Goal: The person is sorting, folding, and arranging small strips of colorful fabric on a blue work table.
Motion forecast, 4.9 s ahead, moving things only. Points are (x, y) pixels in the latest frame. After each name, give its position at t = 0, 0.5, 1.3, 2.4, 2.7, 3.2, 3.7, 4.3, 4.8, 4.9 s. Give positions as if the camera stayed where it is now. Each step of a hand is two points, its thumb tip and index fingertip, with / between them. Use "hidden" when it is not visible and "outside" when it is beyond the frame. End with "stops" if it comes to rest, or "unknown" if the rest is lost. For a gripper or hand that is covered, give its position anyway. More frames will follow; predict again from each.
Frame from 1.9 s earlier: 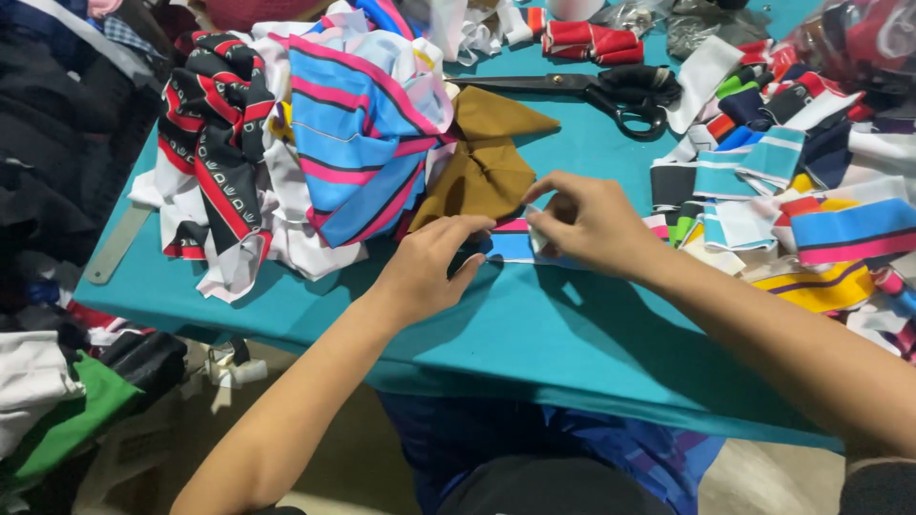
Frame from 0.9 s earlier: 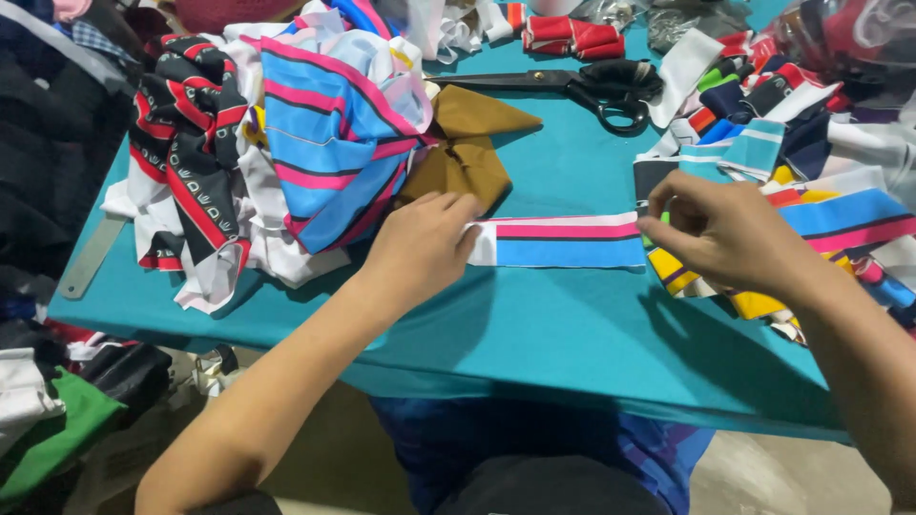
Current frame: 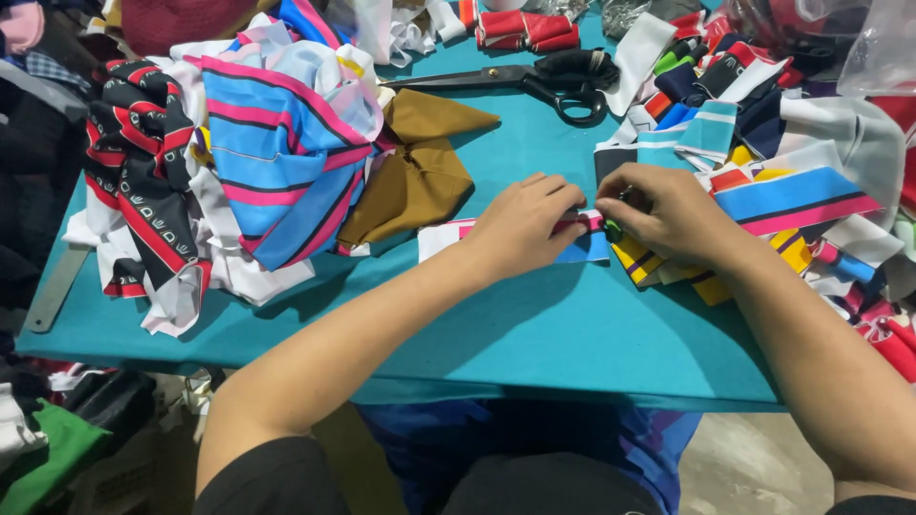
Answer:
blue and pink striped fabric strip: (580, 248) (575, 258) (582, 253) (551, 243) (569, 228) (572, 221) (574, 217) (524, 238) (488, 252) (490, 252)
left hand: (579, 228)/(577, 205) (599, 224)/(589, 223) (597, 219)/(593, 208) (538, 237)/(543, 227) (538, 253)/(546, 220) (515, 229)/(512, 223) (492, 224)/(513, 221) (477, 240)/(494, 213) (469, 225)/(496, 212) (477, 220)/(493, 213)
right hand: (598, 208)/(597, 198) (621, 186)/(617, 179) (640, 175)/(643, 166) (584, 234)/(594, 247) (628, 205)/(632, 220) (641, 192)/(642, 196) (650, 181)/(648, 182) (535, 214)/(538, 207) (484, 242)/(485, 240) (490, 245)/(485, 253)

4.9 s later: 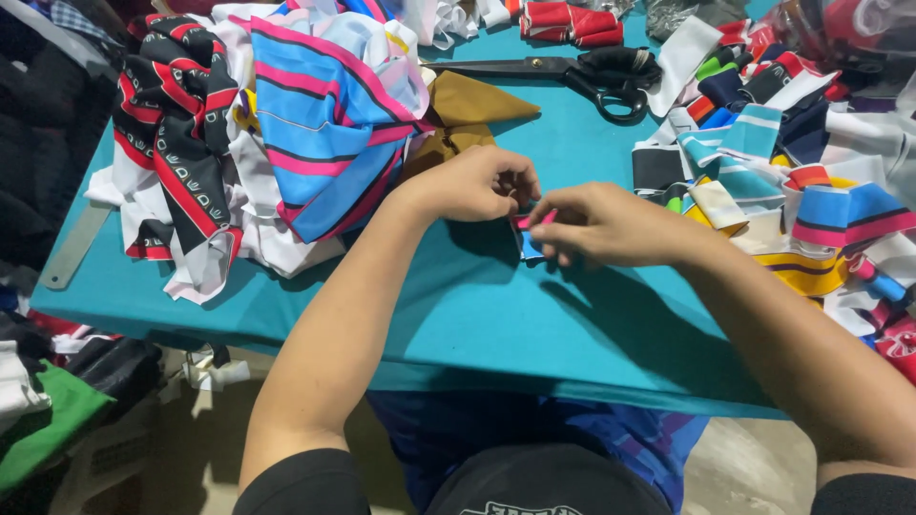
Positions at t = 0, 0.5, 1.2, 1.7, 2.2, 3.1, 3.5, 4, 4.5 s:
blue and pink striped fabric strip: (531, 240) (566, 228) (561, 229) (563, 231) (574, 236) (595, 195) (604, 192) (591, 209) (592, 216)
left hand: (519, 208)/(536, 201) (524, 228)/(539, 212) (527, 225)/(542, 211) (525, 226)/(541, 210) (593, 211)/(595, 163) (578, 207)/(582, 199) (587, 193)/(580, 200) (582, 199)/(585, 203) (565, 226)/(571, 219)
right hand: (537, 232)/(527, 241) (623, 187)/(664, 218) (584, 236)/(581, 193) (597, 217)/(599, 213) (603, 209)/(600, 210) (616, 199)/(608, 190) (623, 198)/(608, 179) (627, 192)/(615, 184) (625, 189)/(619, 181)

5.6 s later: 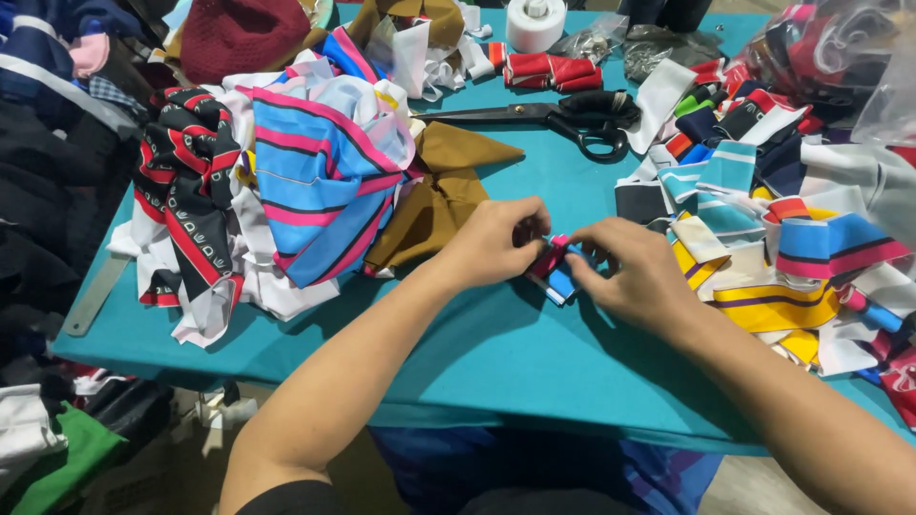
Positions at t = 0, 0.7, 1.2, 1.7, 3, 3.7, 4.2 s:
blue and pink striped fabric strip: (555, 269) (566, 275) (576, 258) (578, 258) (579, 246) (588, 233) (590, 239)
left hand: (540, 242)/(545, 234) (562, 274)/(567, 251) (565, 250)/(569, 244) (571, 251)/(577, 239) (570, 246)/(568, 234) (583, 245)/(586, 243) (585, 248)/(591, 253)
right hand: (572, 254)/(567, 242) (649, 296)/(640, 245) (639, 232)/(655, 269) (585, 258)/(578, 248) (596, 253)/(579, 228) (594, 247)/(589, 219) (590, 256)/(586, 233)

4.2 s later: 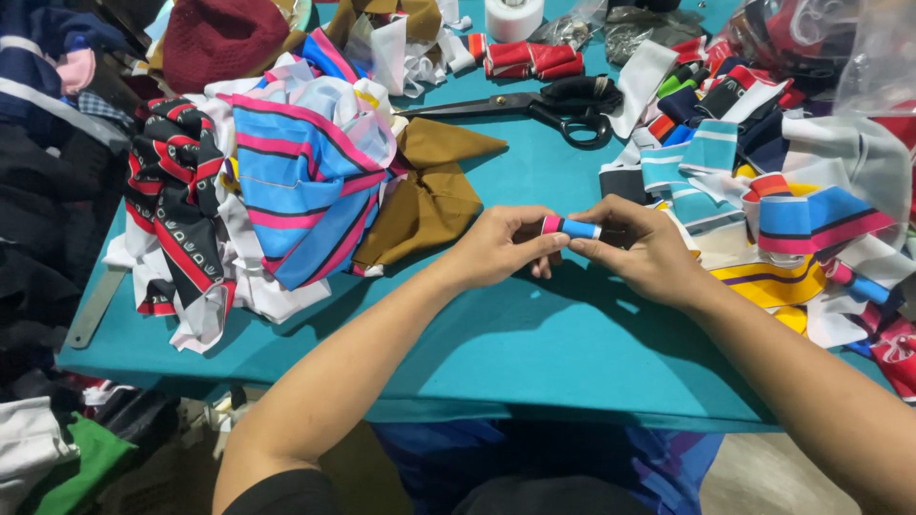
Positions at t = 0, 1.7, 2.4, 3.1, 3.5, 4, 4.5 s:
navy and white fabric strip with orange band: hidden hidden hidden hidden hidden (644, 233) (657, 218)
left hand: (566, 236)/(572, 241) (711, 231)/(729, 204) (734, 213)/(716, 202) (724, 164)/(683, 190) (729, 193)/(693, 209) (607, 231)/(566, 234) (640, 260)/(645, 207)
right hand: (573, 244)/(568, 221) (891, 70)/(908, 90) (754, 173)/(779, 224) (701, 224)/(707, 188) (696, 230)/(703, 220) (700, 228)/(688, 208) (696, 223)/(690, 193)

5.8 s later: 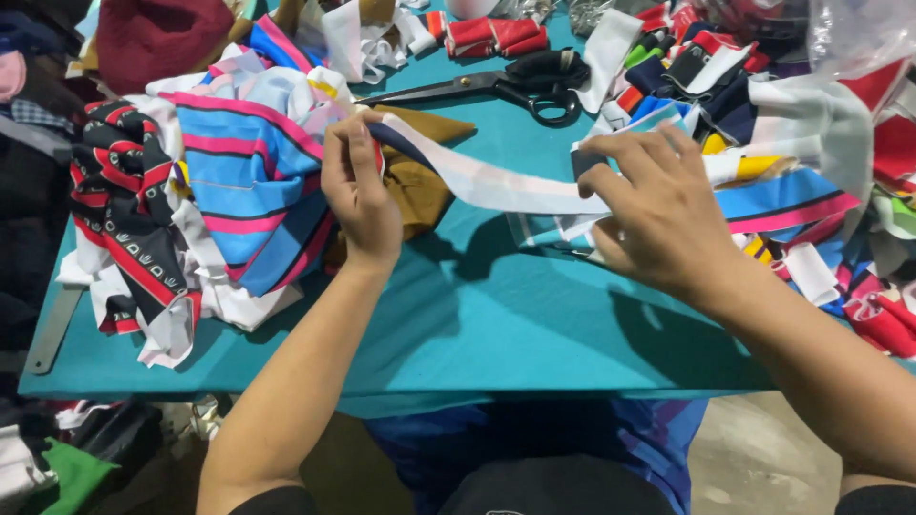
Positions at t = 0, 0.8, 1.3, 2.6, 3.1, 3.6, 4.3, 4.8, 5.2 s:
navy and white fabric strip with orange band: (479, 183) (548, 195) (456, 163) (469, 191) (486, 244) (498, 254) (543, 223) (549, 196) (547, 152)
teal fabric strip with white stripes: (551, 232) (551, 232) (533, 204) (734, 138) stops
left hand: (351, 132)/(378, 131) (492, 219)/(491, 208) (412, 147)/(428, 167) (517, 244)/(509, 249) (503, 213)/(512, 211) (522, 216)/(519, 219) (527, 226)/(521, 205) (479, 197)/(484, 167) (441, 199)/(435, 195)
right hand: (602, 219)/(598, 191) (560, 201)/(562, 168) (552, 215)/(533, 196) (482, 315)/(463, 206) (526, 272)/(506, 201) (563, 195)/(607, 226) (582, 200)/(558, 189) (676, 140)/(663, 121) (674, 124)/(694, 123)

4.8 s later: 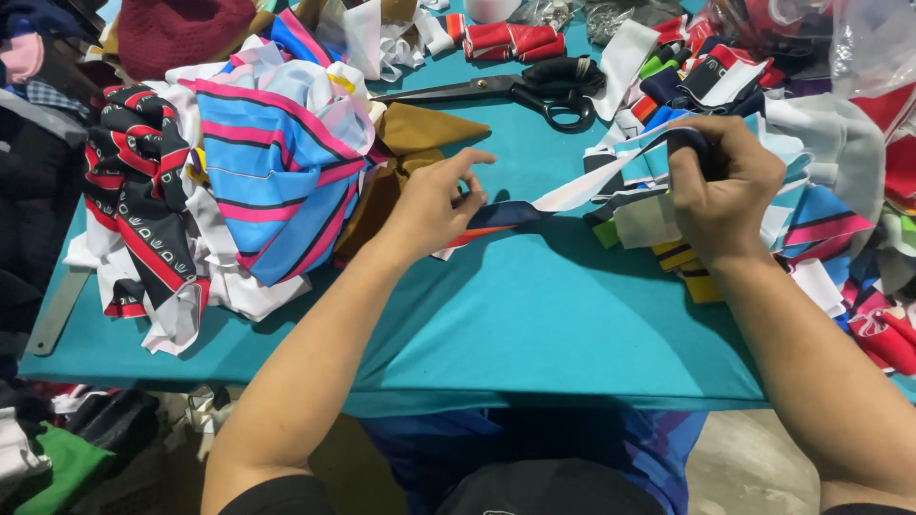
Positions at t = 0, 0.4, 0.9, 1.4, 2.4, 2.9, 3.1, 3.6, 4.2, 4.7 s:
navy and white fabric strip with orange band: (558, 200) (559, 157) (471, 161) (500, 142) (577, 193) (576, 192) (541, 193) (543, 206) (549, 194) (567, 231)
left hand: (489, 198)/(496, 169) (452, 199)/(446, 195) (289, 163)/(284, 157) (301, 122)/(310, 75) (537, 227)/(566, 184) (557, 196)/(558, 185) (520, 192)/(530, 196) (521, 205)/(535, 208) (546, 190)/(520, 210) (553, 213)/(522, 225)
right hand: (686, 150)/(674, 131) (685, 135)/(704, 134) (649, 175)/(642, 156) (721, 141)/(707, 77) (616, 173)/(602, 136) (600, 208)/(597, 183) (605, 227)/(595, 200) (616, 173)/(604, 132) (567, 194)/(560, 164) (557, 211)/(544, 187)

